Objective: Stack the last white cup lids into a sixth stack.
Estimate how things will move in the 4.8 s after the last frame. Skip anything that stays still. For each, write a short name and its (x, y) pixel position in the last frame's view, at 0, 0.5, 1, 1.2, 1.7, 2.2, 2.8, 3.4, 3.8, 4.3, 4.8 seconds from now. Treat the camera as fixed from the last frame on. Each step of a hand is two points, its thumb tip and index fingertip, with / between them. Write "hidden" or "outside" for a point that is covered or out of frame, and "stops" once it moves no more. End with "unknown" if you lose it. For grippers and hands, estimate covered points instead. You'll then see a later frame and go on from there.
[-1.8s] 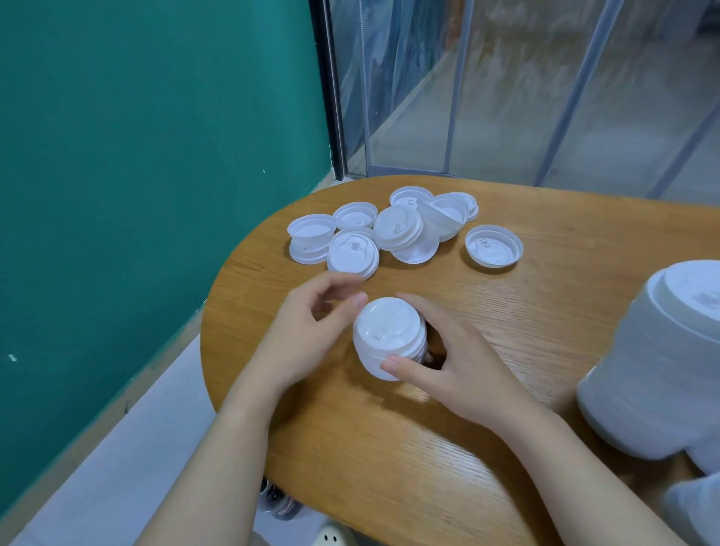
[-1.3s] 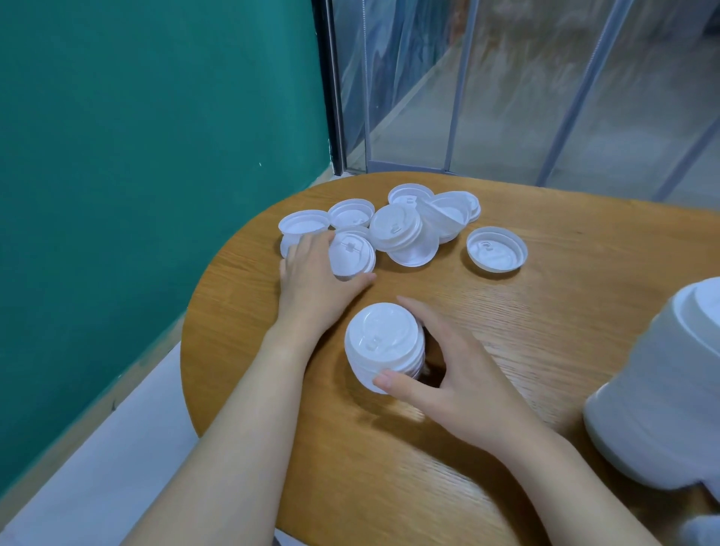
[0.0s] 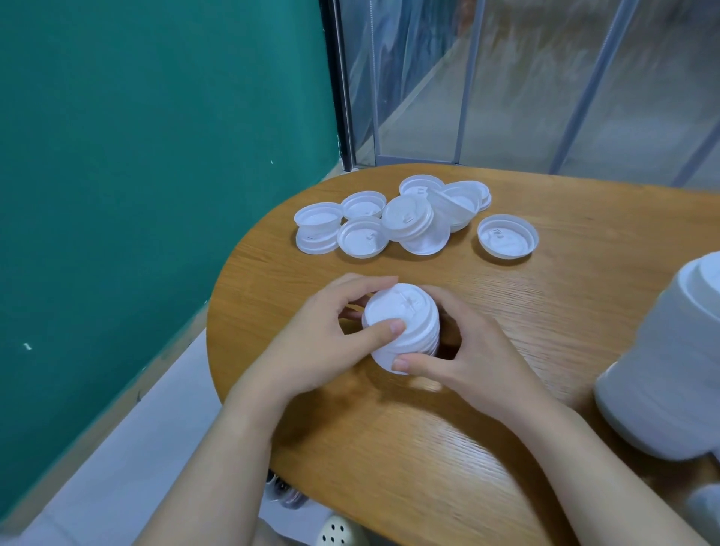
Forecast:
stack of white cup lids: (403, 330) (403, 324) (405, 317) (404, 318) (410, 331) (408, 324) (404, 321) (405, 318) (409, 324) (411, 321) (410, 312)
white cup lid: (318, 218) (318, 218) (325, 211) (327, 197) (394, 291) (409, 304) hidden hidden hidden hidden hidden
white cup lid: (318, 240) (318, 240) (318, 240) (318, 240) (318, 240) (318, 240) (318, 240) (295, 224) (398, 283) (419, 298) hidden
left hand: (399, 322)/(400, 281) (337, 215)/(311, 187) (346, 231)/(329, 204) (349, 227)/(337, 188) (416, 317)/(382, 271) (405, 332)/(396, 284) (322, 246)/(293, 216) (311, 235)/(280, 207) (391, 319)/(388, 266) (421, 333)/(405, 273) (419, 228)/(389, 179)
right hand: (392, 367)/(402, 292) (395, 361)/(403, 293) (397, 357)/(408, 284) (394, 356)/(407, 287) (398, 353)/(403, 291) (396, 354)/(418, 273) (396, 355)/(419, 272) (393, 357)/(406, 294) (394, 357)/(405, 294) (397, 354)/(405, 296) (396, 350)/(407, 292)

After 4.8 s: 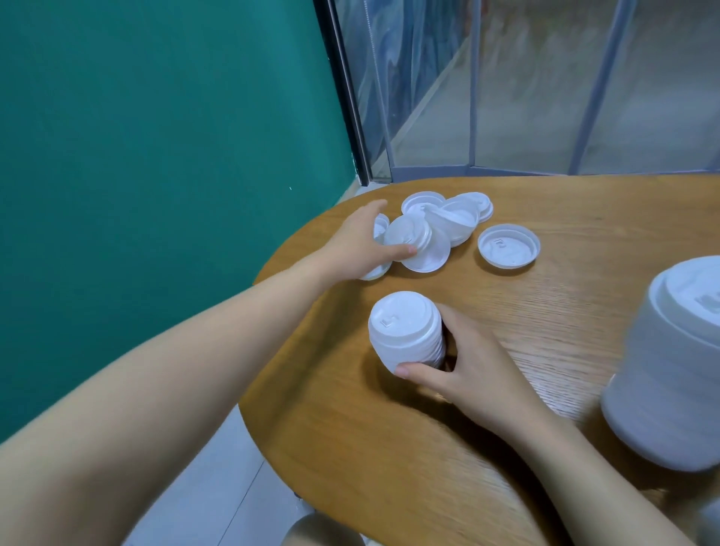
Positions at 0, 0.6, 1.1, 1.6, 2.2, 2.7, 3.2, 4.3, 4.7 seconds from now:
white cup lid: (407, 235) (388, 236) (399, 318) (405, 319) hidden hidden hidden hidden hidden
white cup lid: (426, 252) (426, 252) (426, 252) (426, 252) (424, 249) (410, 233) (389, 258) (404, 312) hidden
left hand: (415, 248)/(386, 203) (402, 254)/(384, 227) (408, 341)/(403, 299) (412, 349)/(410, 300) (447, 250)/(410, 222) (429, 251)/(399, 223) (407, 297)/(391, 234) (397, 327)/(396, 294) (390, 278)/(352, 251)
right hand: (395, 369)/(403, 313) (394, 370)/(405, 317) (395, 371)/(404, 310) (392, 356)/(408, 302) (397, 358)/(412, 295) (397, 358)/(414, 294) (397, 355)/(407, 299) (395, 365)/(417, 281) (398, 354)/(413, 288)

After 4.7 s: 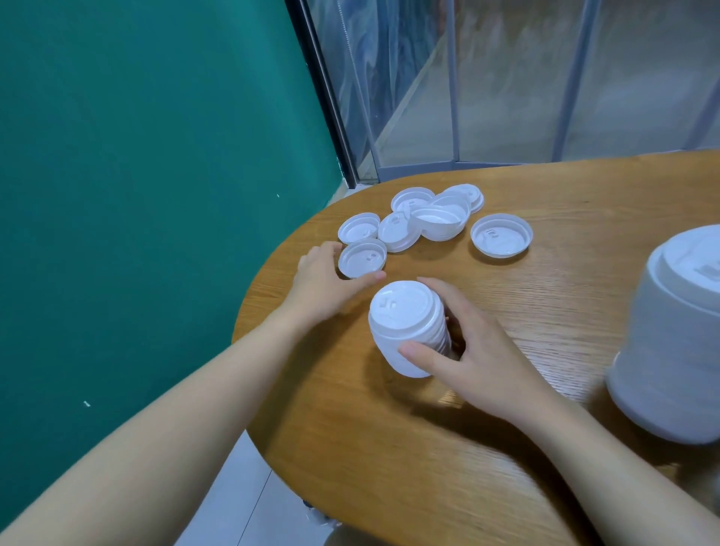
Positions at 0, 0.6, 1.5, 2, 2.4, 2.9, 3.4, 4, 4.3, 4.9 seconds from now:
white cup lid: (362, 259) (358, 247) (401, 304) (403, 305) hidden hidden hidden hidden hidden hidden
white cup lid: (359, 229) (359, 229) (359, 229) (359, 229) (359, 229) (358, 228) (345, 215) (371, 259) (400, 278) (405, 300)
left hand: (386, 275)/(346, 251) (383, 278)/(358, 216) (407, 337)/(398, 280) (395, 314)/(401, 281) (355, 254)/(344, 241) (380, 242)/(350, 206) (369, 228)/(351, 194) (389, 305)/(357, 235) (410, 315)/(386, 264) (396, 320)/(390, 280)

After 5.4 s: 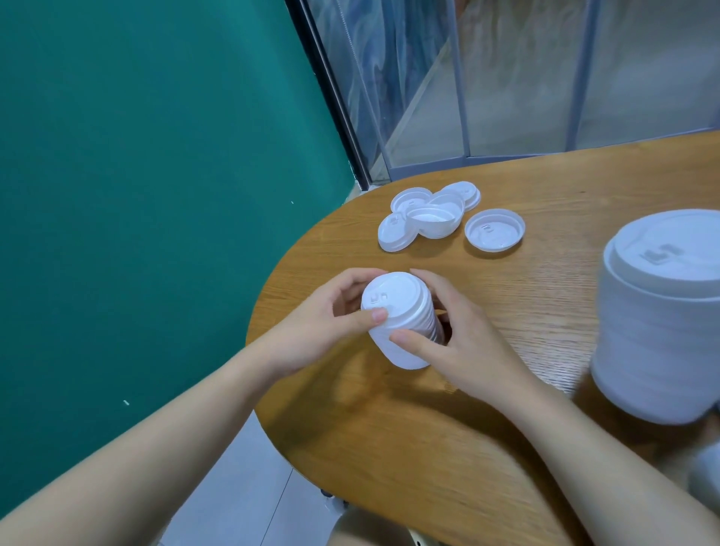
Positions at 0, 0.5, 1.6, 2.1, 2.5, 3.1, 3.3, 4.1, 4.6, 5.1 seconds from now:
stack of white cup lids: (402, 321) (429, 291) (431, 297) (432, 298) (427, 290) (426, 287) (427, 289) (428, 295) (425, 290) (424, 287)
white cup lid: (397, 232) (397, 231) (401, 251) (422, 271) hidden hidden hidden hidden hidden hidden
white cup lid: (432, 221) (432, 221) (432, 221) (432, 221) (432, 221) (424, 215) (419, 204) (420, 265) hidden hidden
left hand: (386, 307)/(387, 280) (409, 242)/(379, 206) (405, 276)/(399, 232) (433, 297)/(423, 246) (413, 233)/(402, 207) (440, 242)/(426, 192) (435, 225)/(432, 174) (423, 286)/(412, 245) (424, 223)/(412, 199) (454, 245)/(457, 182)
right hand: (391, 335)/(404, 270) (413, 307)/(434, 257) (412, 309)/(433, 256) (408, 304)/(433, 255) (410, 309)/(433, 257) stops

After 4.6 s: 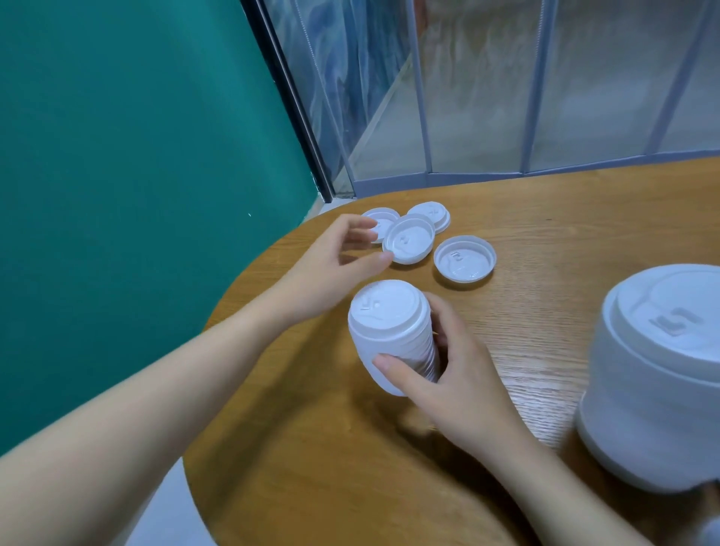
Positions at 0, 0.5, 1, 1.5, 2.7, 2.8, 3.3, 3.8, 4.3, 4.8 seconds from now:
white cup lid: (408, 239) (414, 240) (400, 235) (372, 243) hidden hidden hidden hidden hidden hidden
white cup lid: hidden hidden (415, 249) (415, 249) (415, 249) (412, 247) (384, 222) (368, 232) (378, 299) (383, 301)
left hand: (391, 255)/(378, 225) (422, 273)/(425, 205) (416, 269)/(418, 207) (384, 283)/(351, 226) (425, 276)/(417, 216) (424, 273)/(417, 219) (408, 249)/(404, 191) (383, 262)/(328, 223) (380, 340)/(334, 304) (394, 340)/(394, 276)

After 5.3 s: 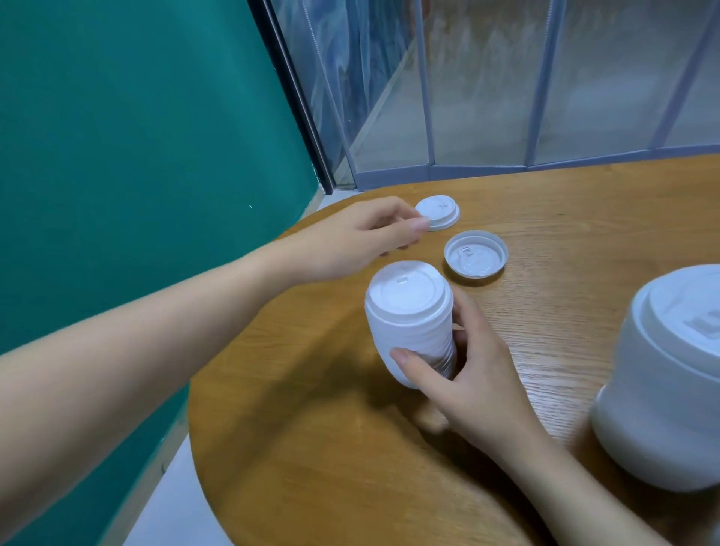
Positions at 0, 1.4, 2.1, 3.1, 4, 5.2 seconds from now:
white cup lid: (476, 254) (413, 240) (409, 288) hidden hidden hidden
white cup lid: (436, 212) (436, 212) (436, 212) (439, 210) (387, 284) (402, 284)
left hand: (432, 228)/(425, 226) (434, 284)/(386, 229) (413, 335)/(391, 273) (455, 225)/(443, 185) (405, 325)/(402, 245) (424, 314)/(422, 255)
right hand: (395, 357)/(418, 289) (398, 355)/(426, 286) (392, 352)/(425, 288) (393, 366)/(442, 270) (399, 354)/(441, 269) (399, 353)/(431, 277)

